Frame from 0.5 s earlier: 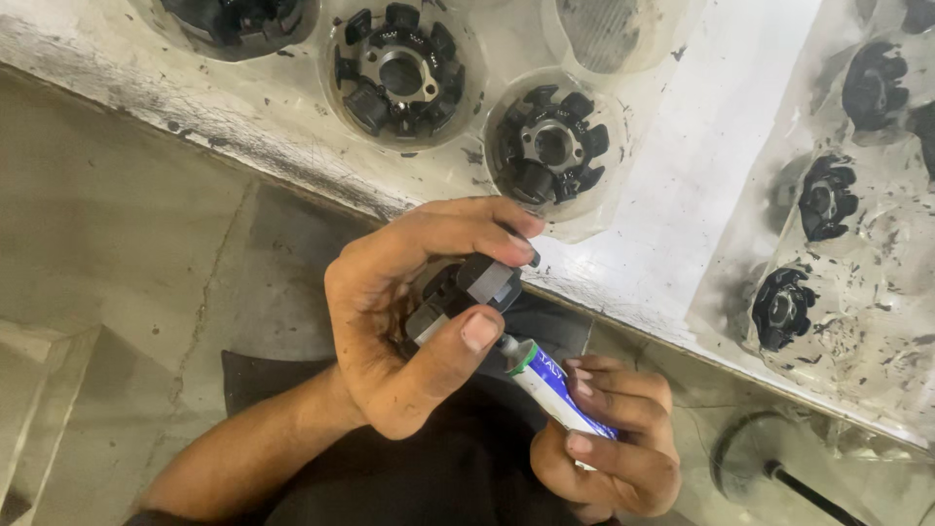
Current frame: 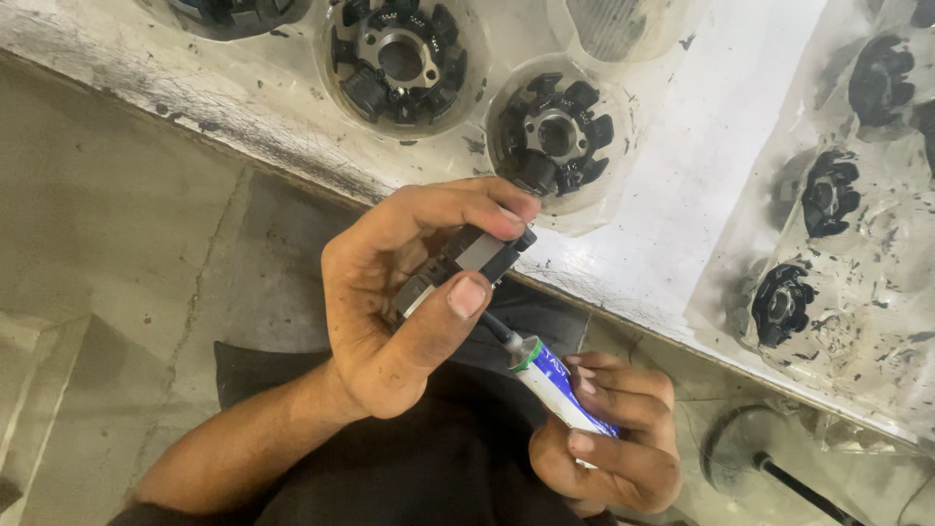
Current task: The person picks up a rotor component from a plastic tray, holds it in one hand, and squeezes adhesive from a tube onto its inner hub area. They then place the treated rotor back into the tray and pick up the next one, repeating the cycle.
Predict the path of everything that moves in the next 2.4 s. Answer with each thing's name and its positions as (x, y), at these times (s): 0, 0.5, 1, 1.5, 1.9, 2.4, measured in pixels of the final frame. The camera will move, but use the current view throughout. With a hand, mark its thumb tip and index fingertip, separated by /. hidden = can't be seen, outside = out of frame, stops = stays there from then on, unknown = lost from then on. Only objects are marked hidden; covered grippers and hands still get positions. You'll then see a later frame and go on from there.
blue and white adhesive tube: (557, 389) (581, 390) (578, 392) (571, 392) (674, 401) (780, 366)
left hand: (472, 282)/(492, 238) (387, 233)/(457, 194) (397, 229)/(473, 210) (398, 221)/(477, 214) (390, 168)/(501, 168) unknown
right hand: (552, 399)/(587, 430) (580, 386)/(630, 434) (576, 392)/(620, 438) (559, 395)/(598, 434) (673, 412)/(712, 426) (780, 406)/(776, 330)

